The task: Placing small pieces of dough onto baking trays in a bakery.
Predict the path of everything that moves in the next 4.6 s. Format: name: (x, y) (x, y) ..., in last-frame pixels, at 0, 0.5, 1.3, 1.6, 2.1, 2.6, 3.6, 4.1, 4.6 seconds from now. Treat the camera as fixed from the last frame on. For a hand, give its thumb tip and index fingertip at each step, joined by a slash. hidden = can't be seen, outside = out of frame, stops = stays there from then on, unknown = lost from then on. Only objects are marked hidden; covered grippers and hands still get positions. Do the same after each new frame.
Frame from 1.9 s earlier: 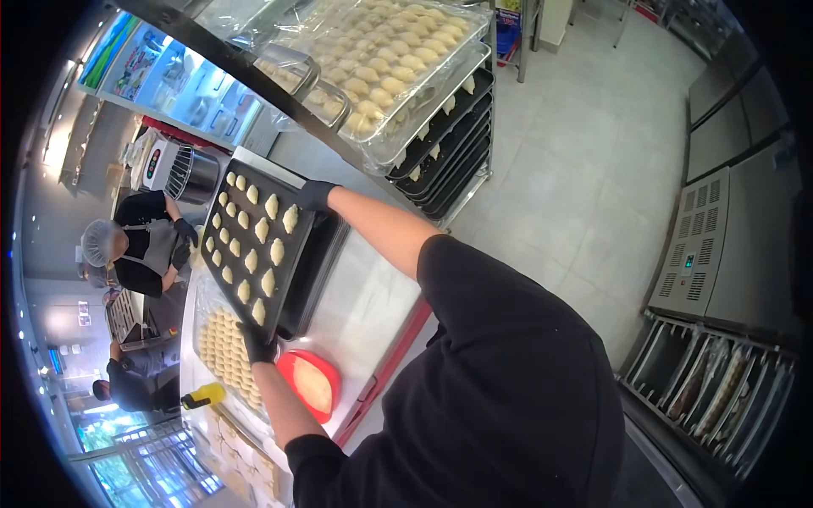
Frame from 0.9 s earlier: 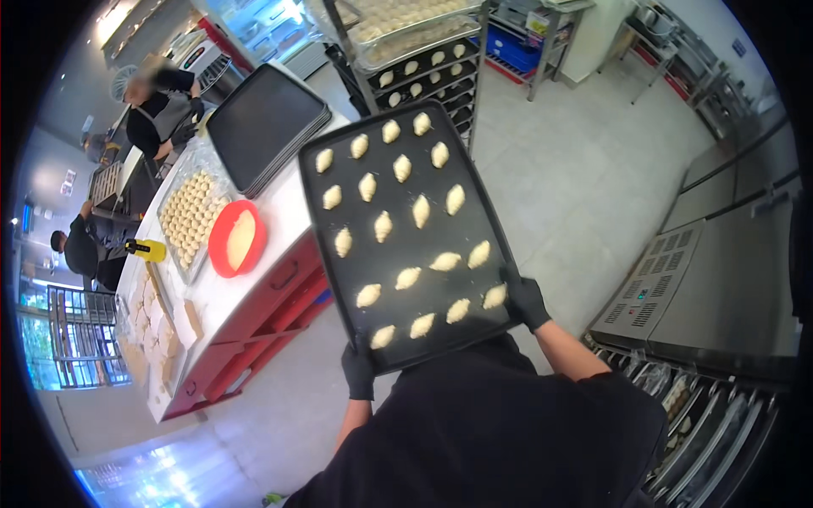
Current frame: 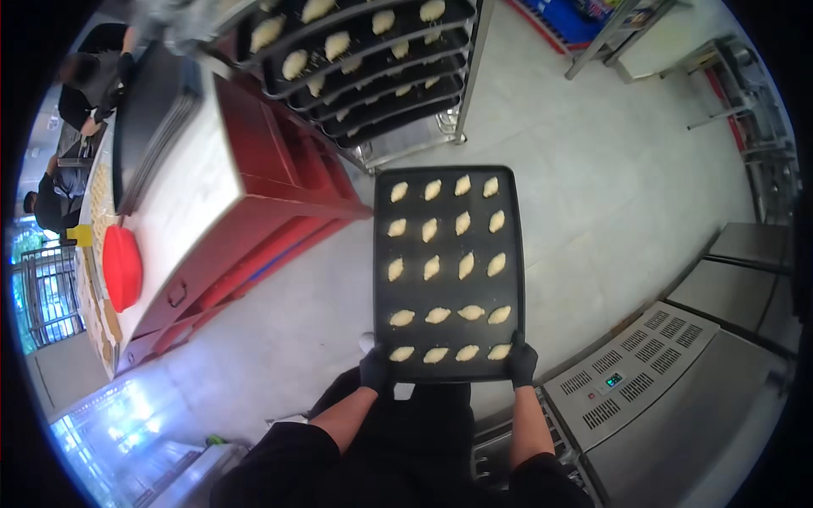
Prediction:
black baking tray filled with croissants: (448, 271) (436, 213) (415, 137) (415, 137) hidden hidden hidden hidden hidden
left hand: (384, 349)/(384, 354) (387, 313)/(389, 316) (361, 218)/(368, 217) (414, 338)/(407, 334) (346, 383)/(351, 384) (196, 349)/(192, 341) (125, 225)/(132, 234) (107, 226)/(103, 224) (97, 247)/(92, 230)
right hand: (514, 336)/(513, 354) (510, 275)/(509, 293) (498, 172)/(478, 178) (490, 260)/(481, 270) (462, 230)/(454, 229) (414, 189)/(405, 190) (104, 200)/(116, 213) (108, 216)/(114, 221) (95, 230)/(98, 233)

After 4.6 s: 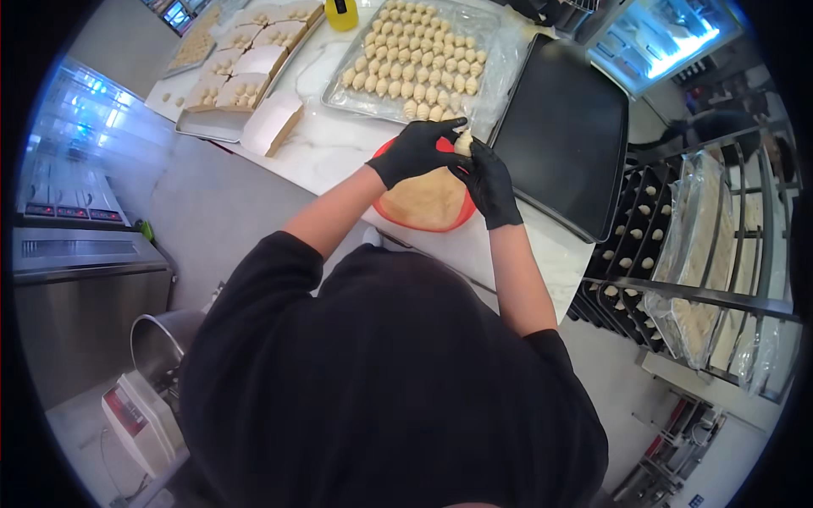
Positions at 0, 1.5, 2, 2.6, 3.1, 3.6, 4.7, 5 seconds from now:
small croissant dough piece: (464, 144) (410, 196) (418, 187) (429, 176) (431, 176) (413, 176) (511, 154) (515, 156)
left hand: (457, 156)/(461, 125) (402, 157)/(406, 145) (387, 144)/(391, 131) (413, 184)/(421, 157) (421, 188)/(427, 159) (417, 192)/(415, 176) (404, 143)/(402, 122) (400, 104)/(392, 102)
right hand: (475, 146)/(462, 139) (413, 205)/(414, 195) (399, 203)/(403, 198) (440, 171)/(430, 174) (442, 168)/(431, 172) (425, 177)/(431, 164) (522, 162)/(516, 153) (530, 160)/(534, 157)

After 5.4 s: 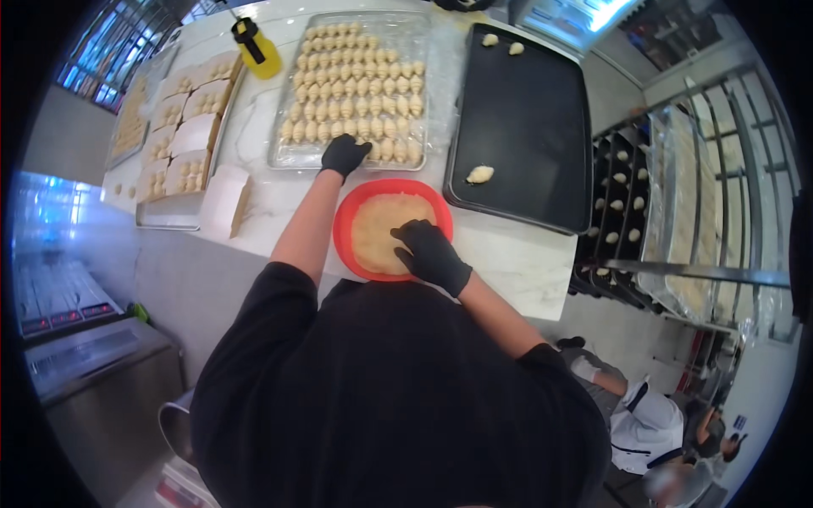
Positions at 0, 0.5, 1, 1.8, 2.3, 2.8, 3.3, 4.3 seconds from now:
small croissant dough piece: (362, 147) (360, 147) (401, 213) (399, 230) (398, 239) (398, 230) (382, 228) (508, 182)
left hand: (370, 146)/(354, 147) (367, 153)/(359, 135) (370, 181)/(366, 162) (369, 203)/(369, 188) (364, 216)/(364, 196) (386, 237)/(387, 210) (389, 236)/(385, 218) (387, 228)/(387, 208)
right hand: (404, 248)/(399, 232) (413, 197)/(408, 186) (398, 217)/(391, 207) (396, 248)/(393, 240) (396, 244)/(394, 236) (404, 219)/(397, 226) (384, 246)/(387, 214) (514, 185)/(511, 180)

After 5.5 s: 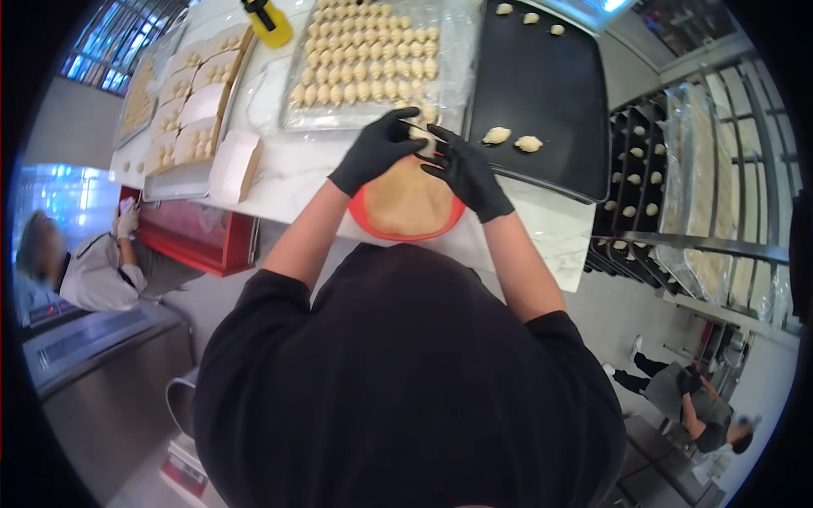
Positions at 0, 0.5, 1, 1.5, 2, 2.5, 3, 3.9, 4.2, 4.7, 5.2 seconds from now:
small croissant dough piece: (424, 144) (442, 142) (450, 156) (432, 162) (419, 180) (407, 196) (420, 183) (400, 181) (402, 183) (549, 160) (550, 153)
left hand: (415, 141)/(414, 117) (421, 174)/(418, 162) (440, 177)/(434, 174) (407, 194)/(411, 185) (389, 154)/(391, 149) (397, 151)/(401, 141) (397, 189)/(402, 158) (401, 197)/(399, 182) (407, 194)/(403, 177) (461, 175)/(461, 150) (521, 149)/(515, 135)
right hand: (443, 143)/(431, 134) (450, 143)/(437, 137) (463, 156)/(452, 151) (440, 162)/(432, 155) (400, 205)/(395, 192) (405, 198)/(404, 193) (428, 173)/(418, 178) (419, 168)/(419, 166) (422, 175)/(421, 162) (552, 157)/(549, 151) (552, 158)/(552, 146)

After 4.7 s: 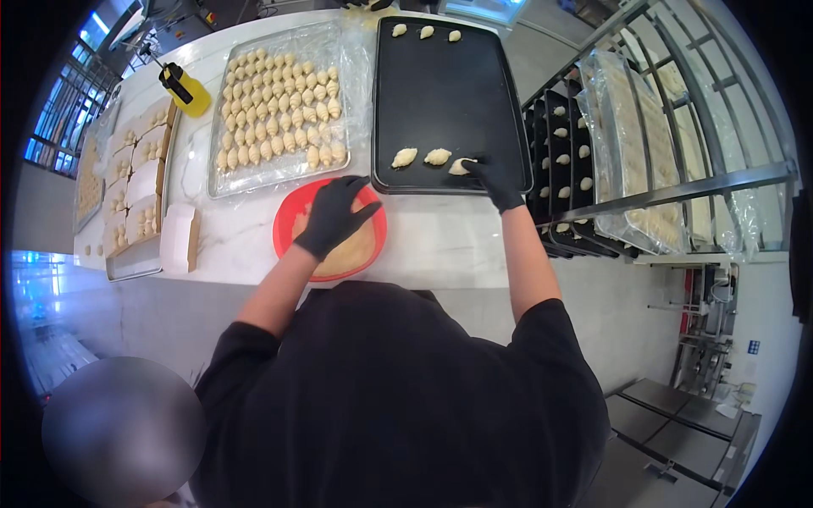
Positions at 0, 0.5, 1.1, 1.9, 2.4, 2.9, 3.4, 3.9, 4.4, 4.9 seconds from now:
small croissant dough piece: (313, 156) (313, 156) (313, 156) (313, 156) (321, 151) (314, 208) (335, 250) (327, 259) (322, 231) (318, 228)
left hand: (374, 205)/(369, 181) (435, 163)/(427, 150) (408, 161)/(395, 153) (315, 133)/(313, 132) (327, 155)/(321, 149) (326, 210)/(322, 188) (301, 208)/(296, 194) (293, 215)/(291, 200) (305, 231)/(306, 211) (322, 240)/(316, 225)
right hand: (464, 163)/(462, 158) (468, 163)/(466, 151) (466, 166)/(462, 158) (418, 203)/(415, 199) (365, 221)/(359, 220) (332, 196)/(323, 195) (333, 254)/(326, 245) (330, 260)/(323, 252) (333, 219)/(326, 226) (336, 215)/(329, 213)

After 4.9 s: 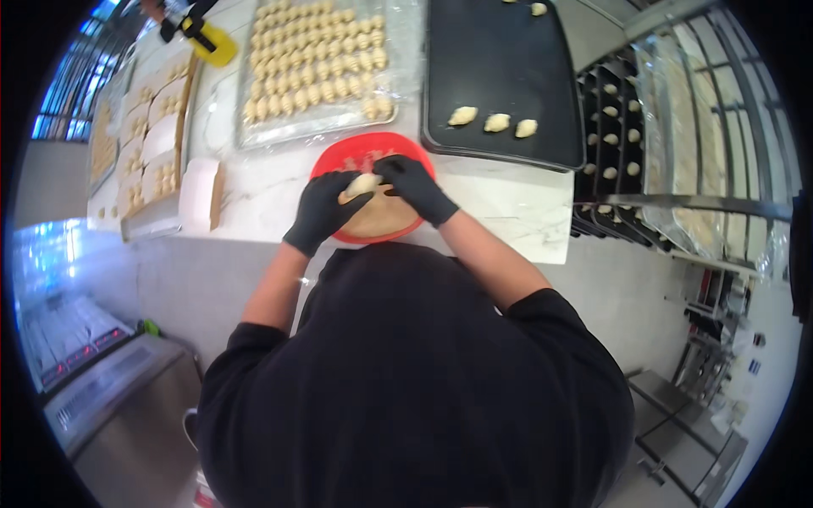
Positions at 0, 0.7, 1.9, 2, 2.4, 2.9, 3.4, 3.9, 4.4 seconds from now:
small croissant dough piece: (363, 185) (542, 138) hidden hidden hidden (557, 138) stops
small croissant dough piece: (371, 109) (371, 109) (371, 109) (371, 109) (375, 110) (350, 113) (355, 170) (368, 204) (378, 210)
left hand: (365, 199)/(360, 182) (369, 180)/(361, 157) (303, 118)/(295, 114) (319, 114)/(312, 113) (375, 109)/(367, 111) (363, 118)/(350, 105) (355, 172)/(351, 146) (318, 174)/(312, 160) (329, 183)/(326, 169)
right hand: (382, 173)/(373, 170) (549, 134)/(542, 134) (524, 138)/(509, 120) (525, 138)/(510, 118) (529, 144)/(525, 117) (403, 144)/(396, 131) (377, 164)/(363, 159) (369, 207)/(362, 196) (386, 210)/(382, 201)

